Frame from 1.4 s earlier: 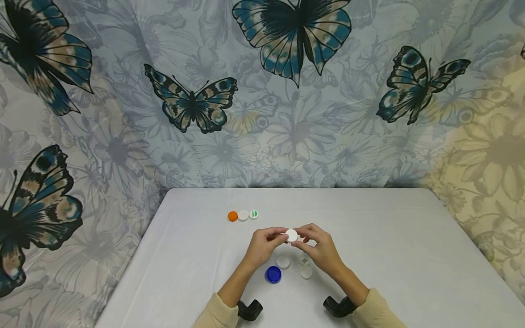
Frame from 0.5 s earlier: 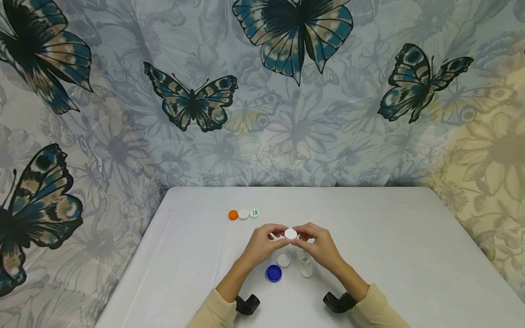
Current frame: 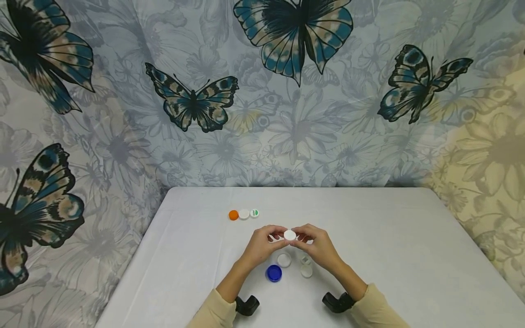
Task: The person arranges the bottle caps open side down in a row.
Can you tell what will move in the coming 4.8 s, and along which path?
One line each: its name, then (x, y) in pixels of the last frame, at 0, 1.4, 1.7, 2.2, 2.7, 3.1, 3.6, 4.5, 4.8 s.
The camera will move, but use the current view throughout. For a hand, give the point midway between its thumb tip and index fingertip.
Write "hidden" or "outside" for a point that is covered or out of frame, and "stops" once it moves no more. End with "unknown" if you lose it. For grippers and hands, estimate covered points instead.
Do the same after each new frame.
small white bottle cap: (290, 235) (278, 218) (273, 214) (267, 209) stops
left hand: (296, 238) (283, 219) (279, 215) (273, 212) (271, 212) (274, 212) (281, 243) (288, 262) (288, 262)
right hand: (298, 239) (285, 220) (280, 216) (275, 212) (275, 212) (280, 209) (290, 234) (294, 263) (294, 263)

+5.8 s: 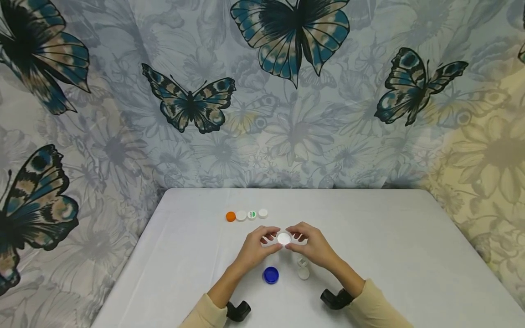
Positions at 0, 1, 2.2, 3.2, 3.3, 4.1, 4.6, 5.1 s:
large white bottle cap: (284, 239) (285, 234) (285, 233) (283, 237) (282, 235) (277, 213) stops
left hand: (289, 239) (290, 233) (286, 233) (288, 240) (287, 238) (283, 216) (279, 213) (281, 211)
right hand: (293, 240) (296, 238) (297, 235) (292, 240) (290, 238) (285, 216) (283, 213) (285, 211)

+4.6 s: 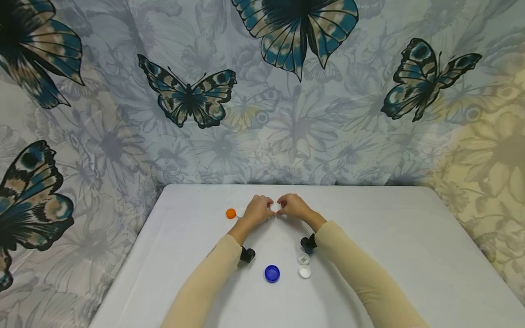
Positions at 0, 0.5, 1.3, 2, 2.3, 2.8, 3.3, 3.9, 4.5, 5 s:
dark blue bottle cap: (272, 273) (272, 273) (272, 273) (273, 273) (273, 273) (274, 269) (276, 263) (279, 248) (283, 237) (284, 236)
left hand: (281, 210) (282, 209) (275, 253) (277, 278) (277, 278) (279, 274) (281, 267) (284, 250) (288, 237) (287, 235)
right hand: (284, 210) (287, 209) (286, 240) (283, 276) (283, 278) (283, 273) (285, 266) (289, 252) (295, 241) (296, 240)

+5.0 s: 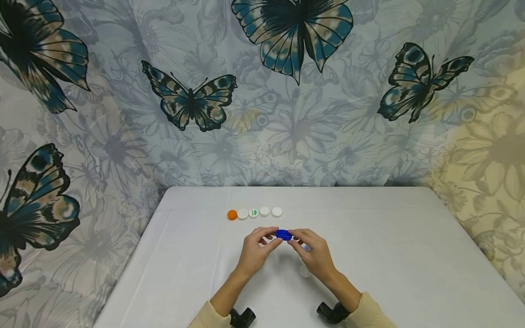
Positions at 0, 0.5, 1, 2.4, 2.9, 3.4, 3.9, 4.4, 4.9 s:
dark blue bottle cap: (284, 235) (284, 239) (286, 239) (288, 221) (290, 208) stops
left hand: (287, 235) (287, 238) (291, 241) (293, 224) (295, 210) (297, 210) (296, 211) (306, 230) (313, 248)
right hand: (296, 239) (296, 240) (294, 243) (297, 224) (298, 209) (298, 210) (298, 213) (308, 217) (319, 249)

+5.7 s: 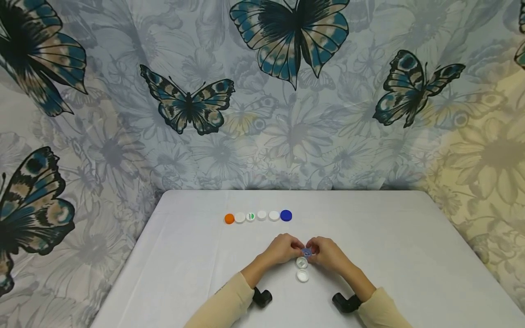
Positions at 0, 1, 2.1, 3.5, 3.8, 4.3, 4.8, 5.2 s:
light blue bottle cap with logo: (307, 252) (304, 244) (286, 238) (287, 236) (287, 235) (287, 239) (290, 237) (294, 231)
left hand: (311, 253) (308, 243) (292, 239) (292, 235) (291, 236) (293, 241) (296, 238) (300, 232)
right hand: (315, 257) (312, 245) (296, 241) (300, 240) (298, 237) (296, 242) (298, 240) (301, 233)

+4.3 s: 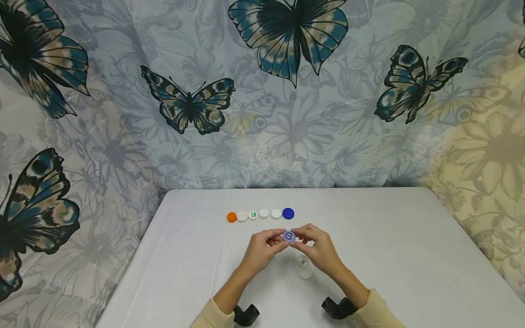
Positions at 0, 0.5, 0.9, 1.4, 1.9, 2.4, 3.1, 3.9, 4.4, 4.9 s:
light blue bottle cap with logo: (289, 237) (292, 235) (295, 229) (299, 219) (300, 212) stops
left hand: (295, 238) (298, 236) (301, 230) (307, 220) (306, 213) (308, 214) (305, 218) (306, 259) (308, 263) (309, 263)
right hand: (298, 239) (299, 238) (303, 231) (308, 220) (308, 213) (308, 215) (319, 218) (315, 258) (313, 263) (313, 263)

